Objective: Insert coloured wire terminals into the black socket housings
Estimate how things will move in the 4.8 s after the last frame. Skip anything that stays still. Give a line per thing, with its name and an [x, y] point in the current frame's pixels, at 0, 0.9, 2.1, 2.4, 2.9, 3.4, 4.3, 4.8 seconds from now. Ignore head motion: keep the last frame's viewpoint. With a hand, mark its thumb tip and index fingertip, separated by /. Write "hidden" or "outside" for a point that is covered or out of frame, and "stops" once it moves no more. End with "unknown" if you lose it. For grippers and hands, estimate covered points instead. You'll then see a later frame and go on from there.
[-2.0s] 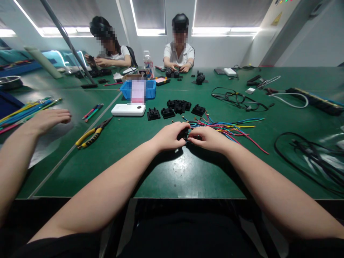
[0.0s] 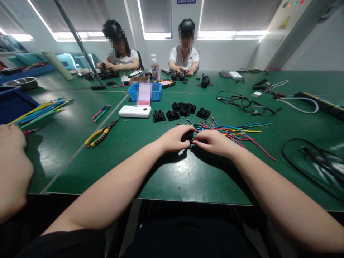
left hand: [188, 143]/[196, 132] [189, 143]/[197, 131] [183, 139]/[195, 134] [183, 138]/[192, 135] [185, 140]/[193, 137] [186, 142]/[194, 133] [186, 150]/[192, 136] [192, 145]/[197, 129]
right hand: [195, 144]/[195, 146] [195, 144]/[195, 146] [198, 142]/[194, 141] [198, 142]/[194, 142] [197, 142]/[189, 143] [196, 142]/[190, 143] [201, 141]/[193, 140] [195, 136]/[193, 134]

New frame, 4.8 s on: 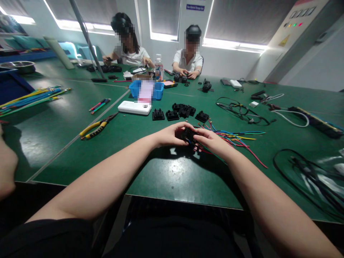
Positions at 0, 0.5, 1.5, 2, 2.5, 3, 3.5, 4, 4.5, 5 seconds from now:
left hand: [189, 146]/[196, 131] [191, 139]/[193, 133] [193, 136]/[189, 134] [194, 135]/[187, 133] [191, 136]/[188, 134] [189, 138]/[188, 134] [189, 138]/[189, 134] [189, 138]/[188, 134] [190, 138]/[192, 130] [186, 140]/[187, 133]
right hand: [193, 137]/[191, 136] [193, 136]/[194, 133] [191, 140]/[190, 135] [191, 140]/[190, 135] [194, 139]/[191, 135] [191, 141]/[190, 136] [190, 142]/[189, 136] [192, 140]/[190, 137] [190, 140]/[190, 133] [189, 144]/[186, 133]

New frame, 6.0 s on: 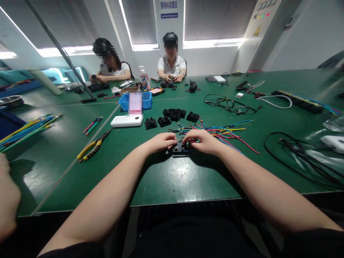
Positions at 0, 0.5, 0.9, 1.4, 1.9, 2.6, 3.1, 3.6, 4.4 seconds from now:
black socket housing with attached wires: [180, 148] [180, 149] [177, 150] [180, 142] stops
left hand: [176, 142]/[175, 146] [176, 143]/[174, 146] [176, 142]/[179, 139] stops
right hand: [193, 143]/[182, 145] [189, 143]/[182, 147] [184, 151]/[182, 148] [187, 146]/[184, 141] [187, 145]/[184, 142] [188, 145]/[183, 142] [188, 144]/[183, 142] [187, 144]/[182, 141] [191, 121]/[188, 124]

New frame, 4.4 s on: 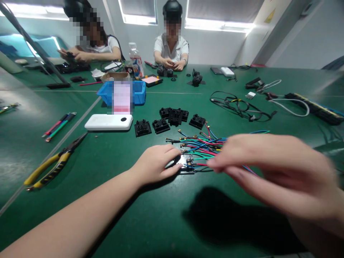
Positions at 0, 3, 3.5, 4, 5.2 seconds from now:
long red wire with terminal: [247, 149] [247, 149] [247, 149] [249, 154] [233, 140]

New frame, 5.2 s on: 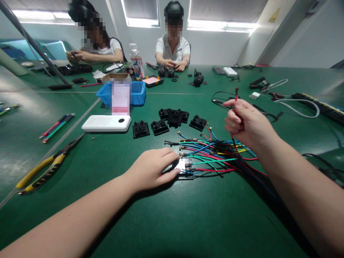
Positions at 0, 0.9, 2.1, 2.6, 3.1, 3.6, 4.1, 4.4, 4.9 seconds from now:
black socket housing with attached wires: [185, 168] [185, 169] [184, 167] [182, 169] [183, 169] [180, 171] stops
long red wire with terminal: [235, 143] [249, 146] [246, 145] stops
blue wire with terminal: hidden hidden [215, 143] [211, 151] [211, 154] [215, 156] stops
left hand: [179, 171]/[179, 163] [179, 171]/[178, 162] [178, 171]/[178, 161] [175, 164]/[177, 160] [177, 166]/[178, 161] [179, 163]/[181, 161] [176, 164]/[177, 164] stops
right hand: [233, 102]/[227, 105] [197, 154]/[196, 152] [197, 145]/[196, 147] [195, 155]/[197, 157] [193, 158]/[196, 159] [189, 164]/[182, 163] [186, 172]/[179, 168] [187, 171]/[180, 167] [188, 170]/[184, 170]

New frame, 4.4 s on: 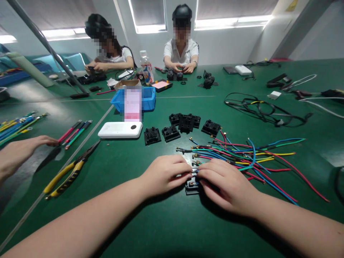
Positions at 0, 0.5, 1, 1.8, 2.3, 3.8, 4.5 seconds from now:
right hand: [204, 184]/[196, 179] [205, 183]/[200, 182] [204, 183]/[199, 183] [209, 176]/[201, 174] [208, 175]/[201, 173] [207, 177]/[200, 176] [205, 176]/[199, 176]

